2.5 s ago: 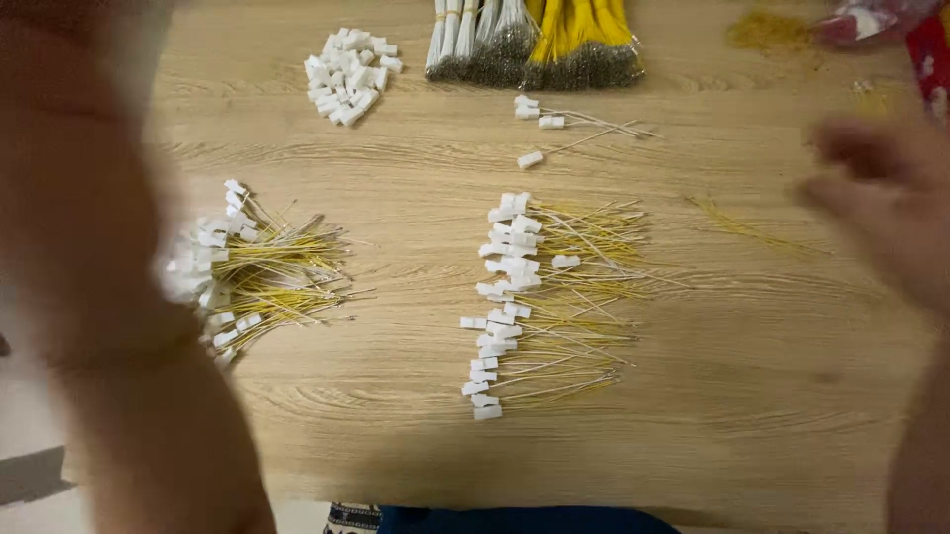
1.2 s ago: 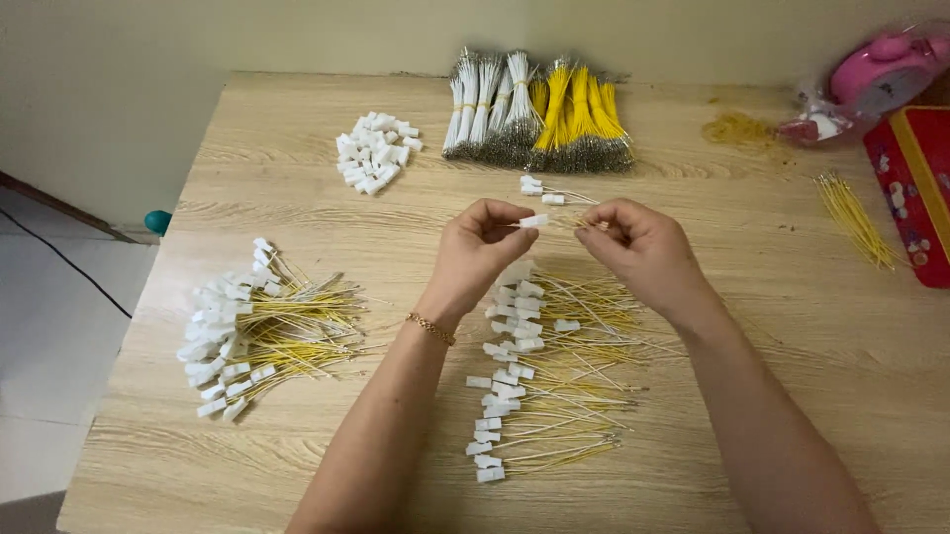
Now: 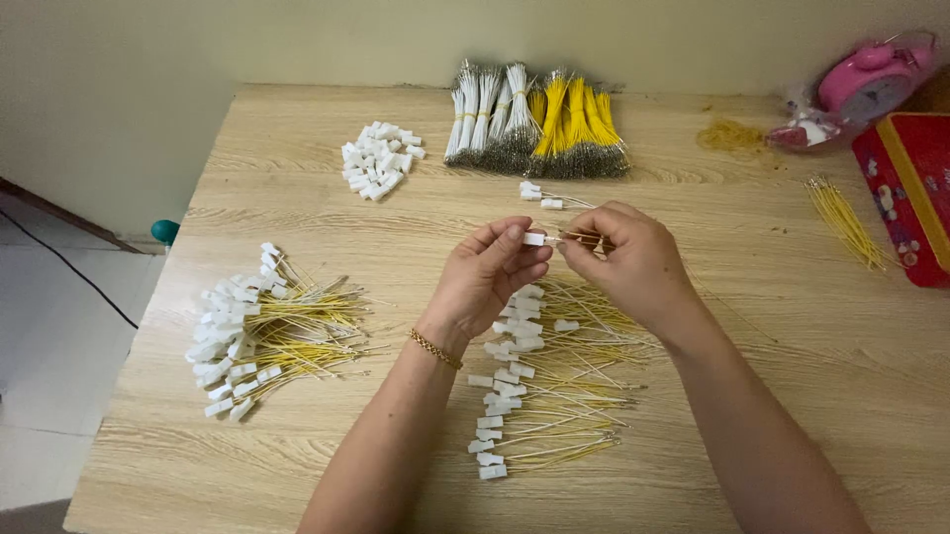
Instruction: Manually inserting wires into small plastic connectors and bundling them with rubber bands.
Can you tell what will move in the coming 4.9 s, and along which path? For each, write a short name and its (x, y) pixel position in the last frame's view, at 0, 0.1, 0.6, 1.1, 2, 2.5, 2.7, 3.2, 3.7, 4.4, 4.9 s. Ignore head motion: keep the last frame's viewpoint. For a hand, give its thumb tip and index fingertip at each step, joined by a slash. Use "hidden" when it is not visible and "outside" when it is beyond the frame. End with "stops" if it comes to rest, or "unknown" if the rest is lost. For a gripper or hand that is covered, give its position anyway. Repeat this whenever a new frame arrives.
white connector with wire: (534, 239) (533, 240) (520, 240) (521, 247) (528, 255) (528, 255) (529, 256) (528, 263) (539, 267) hidden hidden
white connector with wire: (552, 203) (552, 203) (552, 203) (552, 203) (552, 203) (552, 203) (552, 203) (552, 203) (552, 203) (543, 204) (529, 196)
few loose yellow wires: (582, 239) (579, 240) (574, 238) (565, 250) (564, 253) (564, 255) (559, 261) (562, 261) (574, 268) (707, 268) (652, 223)
left hand: (513, 228)/(523, 222) (510, 229)/(522, 222) (499, 220)/(509, 234) (498, 217)/(513, 238) (509, 225)/(518, 248) (510, 226)/(515, 249) (515, 229)/(514, 254) (514, 239)/(505, 259) (525, 241)/(516, 261) (540, 214)/(534, 199) (531, 208)/(527, 189)
right hand: (563, 249)/(568, 242) (558, 252)/(563, 245) (566, 248)/(560, 243) (553, 255)/(558, 255) (551, 264)/(555, 260) (549, 263)/(556, 259) (552, 267)/(555, 262) (546, 267)/(549, 268) (574, 272)/(564, 278) (707, 278)/(714, 286) (649, 231)/(630, 226)

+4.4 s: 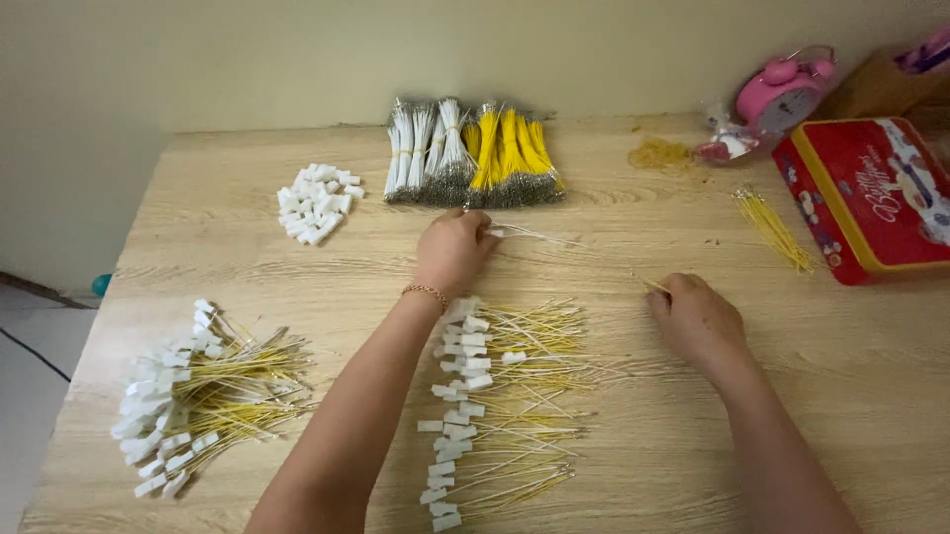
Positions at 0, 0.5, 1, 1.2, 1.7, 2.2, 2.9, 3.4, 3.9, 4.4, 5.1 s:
white connector with wire: (494, 233) (475, 228) (485, 276) (487, 280) (473, 276) (484, 284) (493, 290) (489, 310) (490, 310) (490, 310) hidden
white connector with wire: (470, 222) (470, 222) (470, 222) (470, 222) (470, 222) (470, 222) (470, 222) (472, 216) (469, 225) (451, 279) (477, 304)
few loose yellow wires: (655, 286) (591, 250) (522, 259) (527, 264) (533, 271) (528, 276) (522, 280) (515, 303) (544, 257) (524, 273) (525, 292)
left hand: (492, 243)/(485, 228) (479, 240)/(473, 221) (480, 271)/(483, 261) (480, 271)/(485, 266) (453, 264)/(467, 260) (465, 272)/(471, 266) (478, 280)/(481, 277) (469, 225)/(475, 209) (469, 228)/(475, 221) (460, 285)/(458, 262) (468, 300)/(475, 277)
right hand: (655, 296)/(664, 302) (591, 257)/(574, 252) (513, 267)/(509, 264) (511, 278)/(509, 274) (517, 285)/(513, 277) (511, 287)/(510, 286) (510, 289)/(515, 288) (514, 314)/(523, 321) (538, 264)/(535, 256) (520, 281)/(512, 279) (514, 302)/(515, 300)

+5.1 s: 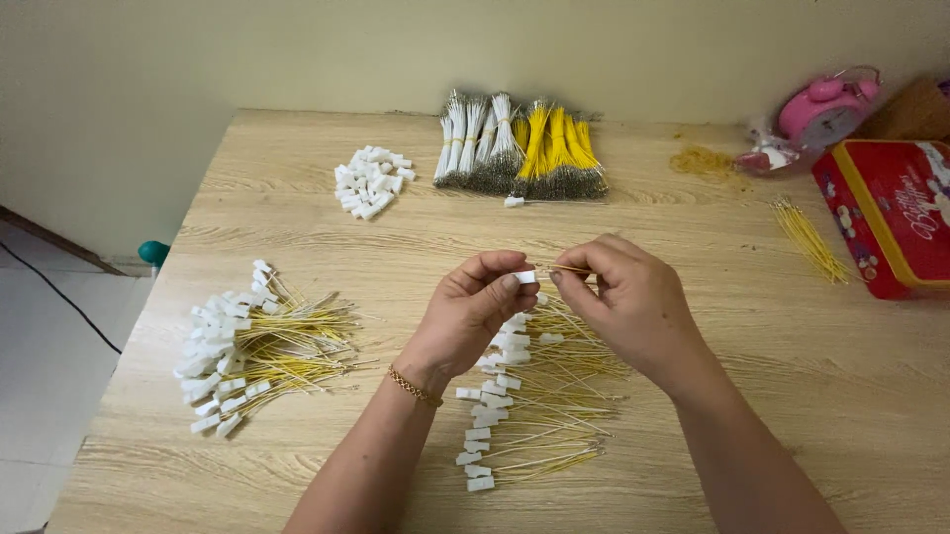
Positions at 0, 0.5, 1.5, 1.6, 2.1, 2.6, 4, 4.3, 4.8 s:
white connector with wire: (524, 277) (532, 279) (535, 295) (535, 292) (538, 289) hidden hidden hidden hidden
white connector with wire: (514, 202) (514, 202) (513, 202) (512, 201) (511, 208) (509, 264) (532, 275) (533, 276) (546, 359)
few loose yellow wires: (570, 270) (569, 275) hidden hidden (591, 241) (552, 262) (567, 276) (567, 281) hidden
left hand: (512, 278)/(519, 258) (515, 280)/(524, 266) (508, 216)/(497, 205) (511, 210)/(494, 203) (513, 221)/(500, 210) (509, 273)/(506, 250) (521, 276)/(525, 262) (525, 276)/(527, 266) (523, 301)/(530, 287)
right hand: (559, 278)/(559, 277) (565, 285)/(559, 283) (558, 313)/(547, 311) (562, 311)/(548, 307) (593, 242)/(585, 235) (541, 269)/(542, 267) (549, 281)/(552, 285) (547, 285)/(553, 289) (566, 372)/(567, 357)

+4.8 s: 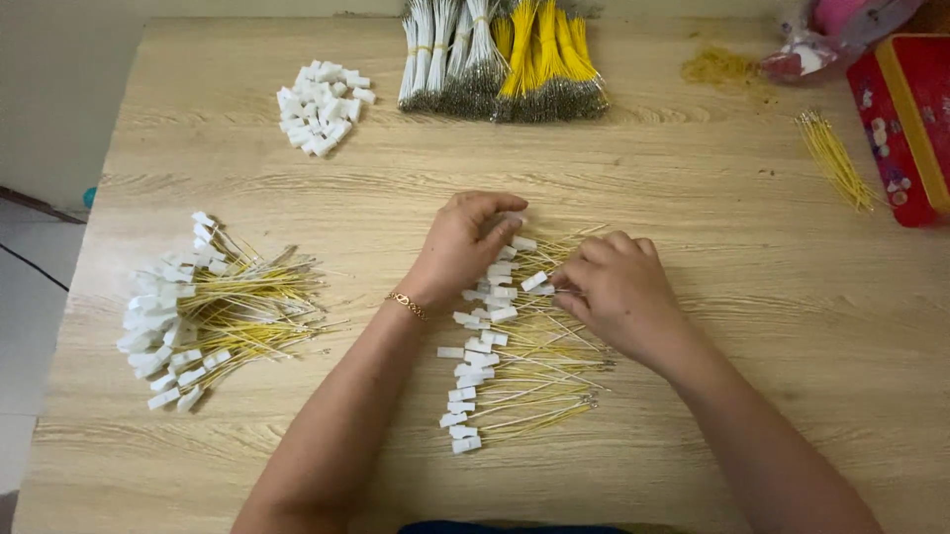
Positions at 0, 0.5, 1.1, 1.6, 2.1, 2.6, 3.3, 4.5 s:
batch of connectors with yellow and white wires: (520, 335) (520, 323) (515, 318) (520, 329) (529, 311) (523, 290) (527, 258) (430, 210)
heap of connectors with yellow and white wires: (211, 314) (211, 314) (211, 314) (211, 314) (211, 314) (211, 314) (211, 314) (251, 296)
left hand: (515, 228)/(523, 211) (492, 207)/(515, 195) (469, 303)/(461, 245) (463, 361)/(437, 272) (525, 439)/(491, 316) (533, 402)/(490, 280) (173, 352)/(7, 324) (273, 252)/(261, 254)
right hand: (563, 302)/(564, 286) (560, 290)/(561, 286) (517, 274)/(534, 213) (548, 389)/(559, 274) (558, 460)/(535, 330) (534, 328)/(536, 239) (536, 294)/(519, 211) (437, 257)/(416, 161)

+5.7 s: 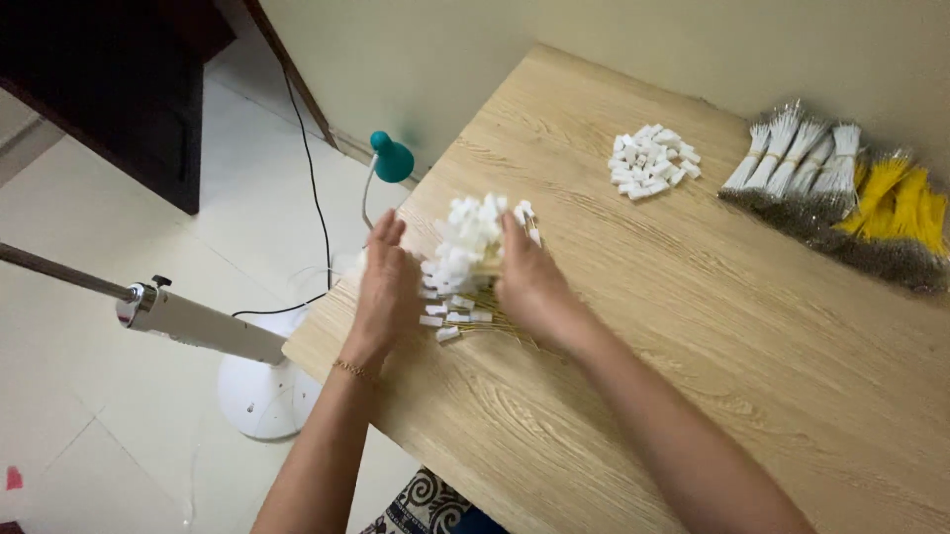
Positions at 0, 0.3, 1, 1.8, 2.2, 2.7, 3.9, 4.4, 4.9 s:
batch of connectors with yellow and white wires: (488, 249) (485, 262) (499, 265) (507, 263) (519, 251) (571, 164) (605, 118) stops
heap of connectors with yellow and white wires: (466, 297) (476, 283) (491, 280) (499, 273) (512, 262) (567, 172) (600, 124) stops
pile of empty white connectors: (652, 160) (652, 160) (652, 160) (631, 185) (684, 315) (715, 406) (792, 442) stops
rubber-banded bundle of white wires: (839, 168) (839, 168) (839, 168) (839, 168) (839, 168) (839, 168) (822, 158) outside (878, 347)
left hand: (397, 242)/(390, 207) (475, 328)/(437, 217) (483, 338)/(497, 277) (486, 328)/(498, 273) (490, 313)/(503, 262) (550, 217)/(561, 168) (630, 212)/(659, 136) (869, 232)/(865, 157) (901, 374)/(911, 365)
right hand: (509, 277)/(505, 209) (501, 308)/(499, 228) (492, 342)/(509, 234) (611, 163)/(616, 157) (657, 295)/(653, 279) (677, 388)/(675, 365) (808, 165)/(841, 172) outside outside

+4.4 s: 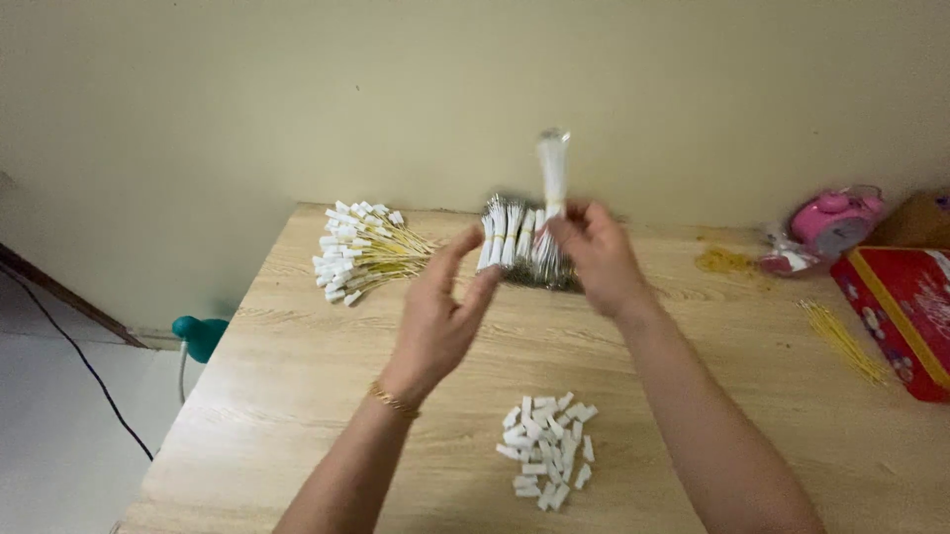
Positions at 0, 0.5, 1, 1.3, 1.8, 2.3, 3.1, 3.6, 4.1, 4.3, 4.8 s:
rubber-banded bundle of white wires: (554, 203) (576, 345) (629, 388) (631, 394) (632, 397) (633, 398) (597, 374) (606, 367) (591, 358) (616, 370) (602, 355)
left hand: (498, 275)/(479, 231) (586, 357)/(598, 347) (636, 418)/(644, 393) (632, 430)/(636, 387) (637, 433)/(638, 396) (626, 419)/(631, 369) (579, 378)/(601, 356) (583, 368)/(605, 333) (566, 354)/(590, 332) (616, 392)/(615, 364) (584, 359)/(610, 355)
right hand: (555, 219)/(556, 212) (631, 384)/(618, 351) (642, 401)/(643, 398) (641, 406)/(646, 410) (642, 415)/(651, 422) (655, 418)/(647, 420) (714, 364)/(700, 377) (626, 374)/(626, 376) (626, 370)/(623, 370) (628, 376)/(621, 365) (646, 373)/(644, 364)

